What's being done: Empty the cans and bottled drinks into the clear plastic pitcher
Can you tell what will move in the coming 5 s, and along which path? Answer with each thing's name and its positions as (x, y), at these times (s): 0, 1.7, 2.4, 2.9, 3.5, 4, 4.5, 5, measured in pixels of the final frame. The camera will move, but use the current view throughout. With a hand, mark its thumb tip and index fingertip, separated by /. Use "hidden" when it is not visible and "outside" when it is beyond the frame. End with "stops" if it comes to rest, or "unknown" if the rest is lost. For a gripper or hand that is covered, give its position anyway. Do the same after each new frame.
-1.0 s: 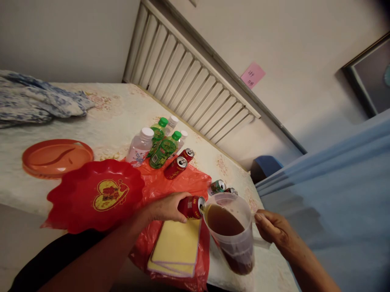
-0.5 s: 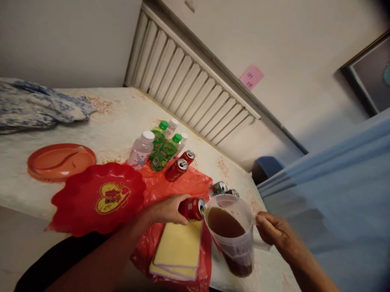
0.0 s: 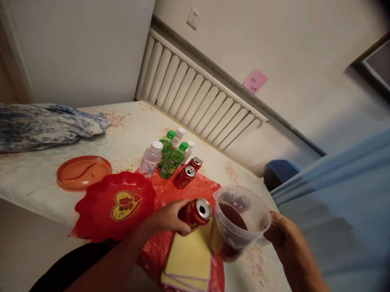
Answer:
clear plastic pitcher: (236, 223) (182, 187) stops
red drink can with yellow lettering: (196, 213) (211, 231) (230, 230) (251, 219) (250, 217) stops
left hand: (188, 234)/(199, 207) (204, 252)/(214, 221) (212, 240)/(215, 219) (209, 236)/(212, 223) (210, 231)/(211, 223) stops
right hand: (270, 215)/(280, 236) (222, 242)/(223, 224) (229, 236)/(232, 230) (249, 218)/(254, 220) (243, 218)/(248, 219) stops

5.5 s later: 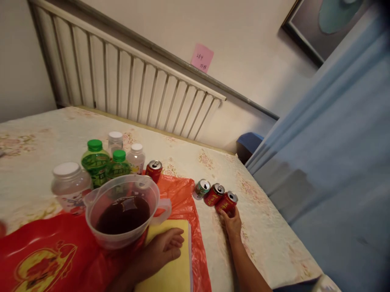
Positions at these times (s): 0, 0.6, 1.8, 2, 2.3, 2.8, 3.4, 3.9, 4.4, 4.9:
red drink can with yellow lettering: (153, 172) (153, 172) (205, 244) (208, 264) outside outside outside outside outside outside
left hand: (179, 251)/(183, 234) (176, 260)/(184, 238) (183, 258)/(180, 237) (194, 284)/(184, 244) outside/(212, 280) outside outside outside outside outside
right hand: (222, 209)/(229, 205) (181, 190)/(185, 179) (212, 251)/(215, 218) (221, 278)/(218, 233) outside/(225, 256) outside/(241, 269) outside/(226, 285) outside outside outside

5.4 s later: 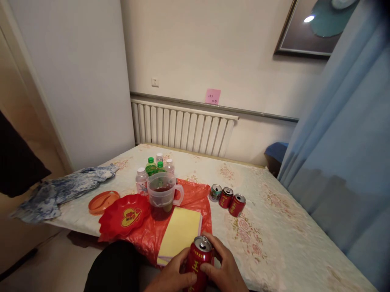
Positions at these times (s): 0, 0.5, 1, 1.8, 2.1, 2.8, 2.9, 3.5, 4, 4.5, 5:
clear plastic pitcher: (161, 195) (161, 195) (161, 195) (161, 195) (161, 195) (161, 195) (161, 195) (162, 190) (194, 197) (208, 207) (204, 206)
red drink can with yellow lettering: (199, 263) (199, 263) (199, 264) (194, 263) (188, 260) (168, 255) (166, 254) (157, 259) (168, 224) (181, 202) (184, 202)
left hand: (198, 282)/(205, 248) (198, 283)/(204, 249) (196, 284)/(204, 249) (190, 284)/(201, 250) (184, 280)/(194, 247) (163, 275)/(172, 241) (162, 275)/(171, 241) (154, 276)/(163, 240) (168, 233)/(172, 210) (181, 210)/(184, 193) (182, 211)/(187, 195)
right hand: (207, 269)/(201, 234) (207, 269)/(202, 235) (207, 271)/(200, 236) (201, 266)/(196, 236) (194, 262)/(190, 235) (178, 188)/(176, 194) (174, 187)/(175, 197) (176, 180)/(180, 190) (210, 178)/(218, 192) (223, 190)/(232, 204) (216, 190)/(228, 202)

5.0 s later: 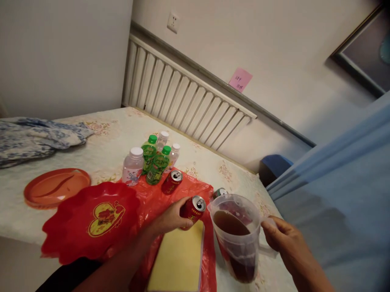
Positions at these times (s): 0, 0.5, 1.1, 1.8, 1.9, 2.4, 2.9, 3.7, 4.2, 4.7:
clear plastic pitcher: (237, 237) (235, 243) (231, 243) (228, 241) stops
right hand: (261, 219)/(272, 238) (257, 221)/(271, 240) (251, 218)/(267, 235) (249, 216)/(265, 232) (249, 216)/(265, 232) (248, 216)/(263, 231) stops

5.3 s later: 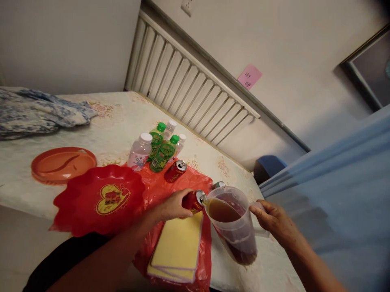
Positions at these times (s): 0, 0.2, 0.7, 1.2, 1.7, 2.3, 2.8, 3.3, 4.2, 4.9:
clear plastic pitcher: (232, 225) (231, 225) (231, 225) (230, 226) (230, 226) (225, 227) (216, 213) (196, 186) (173, 182) (175, 177)
red drink can with yellow lettering: (194, 201) (194, 201) (193, 202) (193, 202) (193, 202) (190, 203) (181, 198) (184, 234) (190, 235) (203, 224)
left hand: (190, 215)/(196, 194) (190, 215)/(196, 195) (190, 215)/(195, 195) (189, 215)/(196, 195) (189, 215)/(195, 195) (186, 216)/(193, 196) (175, 213)/(184, 189) (173, 262)/(189, 218) (181, 260)/(194, 221) (196, 239)/(206, 215)
right hand: (248, 205)/(259, 218) (247, 205)/(259, 218) (248, 205)/(260, 219) (247, 205)/(258, 218) (246, 205)/(257, 218) (244, 207)/(256, 221) (249, 195)/(250, 216) (227, 182)/(229, 196) (211, 183)/(203, 186) (202, 235)/(208, 213)

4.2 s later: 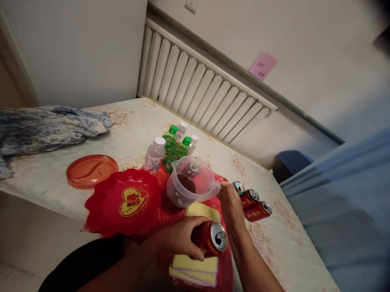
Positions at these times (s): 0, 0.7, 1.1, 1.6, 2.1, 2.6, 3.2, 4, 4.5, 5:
red drink can with yellow lettering: (210, 238) (222, 227) (239, 229) (272, 228) (270, 224) stops
left hand: (202, 263)/(212, 223) (215, 242)/(224, 216) (219, 225)/(220, 209) (218, 223)/(219, 213) stops
right hand: (228, 184)/(219, 187) (221, 238)/(226, 215) (240, 235)/(246, 220) (273, 227)/(280, 224) (264, 226)/(269, 225) stops

